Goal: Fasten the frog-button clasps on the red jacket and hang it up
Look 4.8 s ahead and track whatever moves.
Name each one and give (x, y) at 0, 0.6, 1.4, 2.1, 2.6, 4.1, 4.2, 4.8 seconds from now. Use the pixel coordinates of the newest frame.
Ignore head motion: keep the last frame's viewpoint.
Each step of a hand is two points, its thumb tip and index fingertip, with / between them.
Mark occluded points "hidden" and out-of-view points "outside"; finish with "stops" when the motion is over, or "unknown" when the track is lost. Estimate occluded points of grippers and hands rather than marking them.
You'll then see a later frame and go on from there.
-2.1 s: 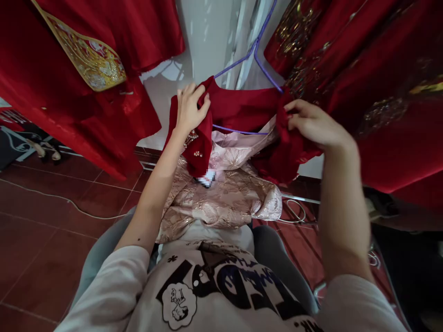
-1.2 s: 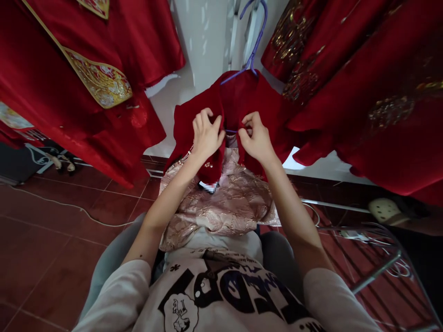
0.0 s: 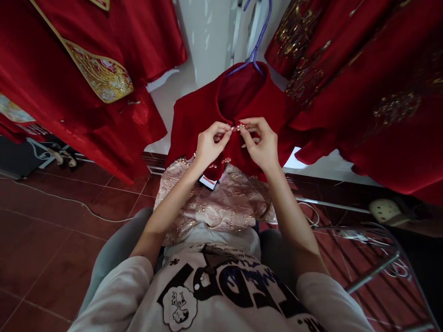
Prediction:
red jacket with frog-button clasps: (232, 118) (233, 115) (233, 121) (233, 123) (231, 130) (231, 125) stops
left hand: (229, 132)/(229, 132) (235, 135)/(233, 137) (228, 140)/(234, 136) (225, 145)/(231, 138) (198, 140)/(201, 142) (206, 148)/(206, 142) stops
right hand: (240, 130)/(238, 123) (236, 132)/(235, 123) (228, 158)/(233, 132) (263, 157)/(266, 143) (226, 161)/(231, 146) (213, 144)/(214, 142) stops

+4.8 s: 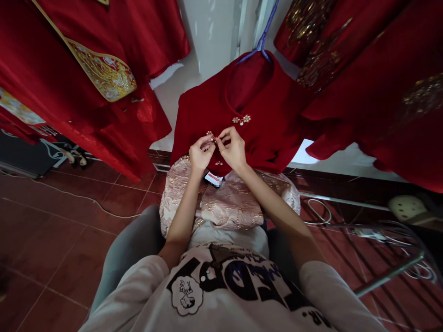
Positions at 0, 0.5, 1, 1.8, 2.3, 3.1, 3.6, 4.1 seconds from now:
left hand: (213, 144)/(213, 136) (213, 143)/(214, 135) (212, 142)/(214, 138) (215, 163)/(221, 163) (218, 167)/(220, 167) (219, 170)/(222, 167) (219, 169)/(223, 167) (218, 188)/(206, 163)
right hand: (219, 139)/(221, 138) (219, 138)/(221, 138) (219, 139)/(218, 139) (244, 166)/(244, 163) (240, 165)/(241, 163) (226, 167)/(225, 166) (227, 166)/(225, 166) (226, 170)/(222, 160)

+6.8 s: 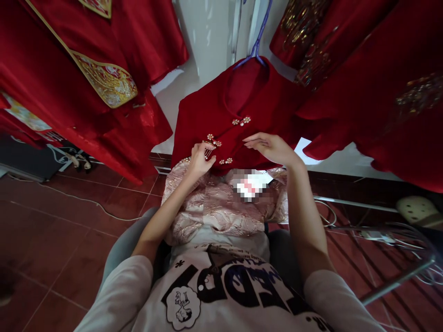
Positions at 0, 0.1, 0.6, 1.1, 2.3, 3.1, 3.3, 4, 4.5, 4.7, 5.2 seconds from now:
left hand: (211, 156)/(212, 149) (214, 155)/(215, 146) (219, 150)/(220, 142) (223, 169)/(222, 157) (228, 164)/(228, 165) (226, 165)/(226, 162) (227, 166)/(227, 165) (222, 159)/(221, 161) (211, 141)/(212, 136) (215, 141)/(215, 139) (230, 136)/(233, 131)
right hand: (248, 145)/(244, 143) (247, 147)/(242, 146) (245, 152)/(238, 151) (233, 157)/(227, 156) (254, 148)/(250, 145) (256, 150)/(251, 147) (256, 150)/(251, 147) (259, 148)/(254, 147) (267, 145)/(259, 145) stops

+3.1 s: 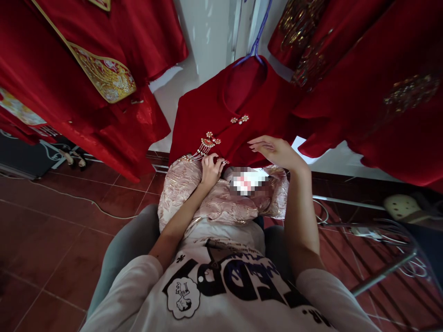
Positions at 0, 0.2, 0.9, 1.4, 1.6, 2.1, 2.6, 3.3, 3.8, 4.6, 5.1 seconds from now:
red jacket with frog-button clasps: (234, 122) (234, 121) (235, 121) (238, 120) (237, 121) (238, 120) (240, 124) (235, 124) (239, 100) (192, 147) (192, 153)
purple wire hanger: (253, 55) (253, 55) (253, 55) (253, 55) (253, 55) (253, 55) (253, 55) (253, 55) (253, 55) (248, 69) (246, 76)
pink embroidered dress: (220, 197) (220, 197) (220, 197) (220, 197) (220, 197) (220, 197) (220, 197) (220, 197) (220, 197) (220, 186) (220, 180)
left hand: (223, 163)/(224, 160) (225, 164)/(225, 162) (220, 157)/(219, 159) (210, 139)/(211, 134) (213, 139)/(213, 137) (228, 134)/(232, 129) (243, 119)/(244, 115) (227, 121)/(230, 116) (191, 102)/(185, 96) (184, 144)/(185, 137) (204, 103)/(197, 87)
right hand: (253, 147)/(248, 145) (253, 147)/(248, 145) (256, 146)/(251, 144) (264, 143)/(256, 143) (263, 144)/(256, 143) (261, 146)/(255, 144) (271, 142)/(264, 141) (235, 109)/(233, 91) (259, 108)/(276, 90) unknown

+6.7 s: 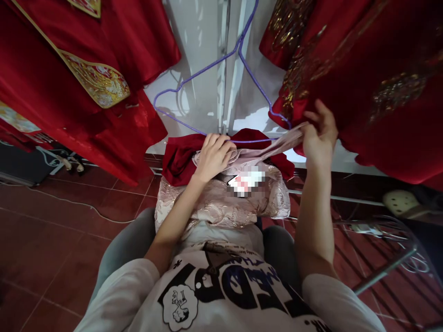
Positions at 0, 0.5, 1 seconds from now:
right hand: (303, 128)/(313, 101) (308, 131)/(315, 111) (303, 118)/(300, 111)

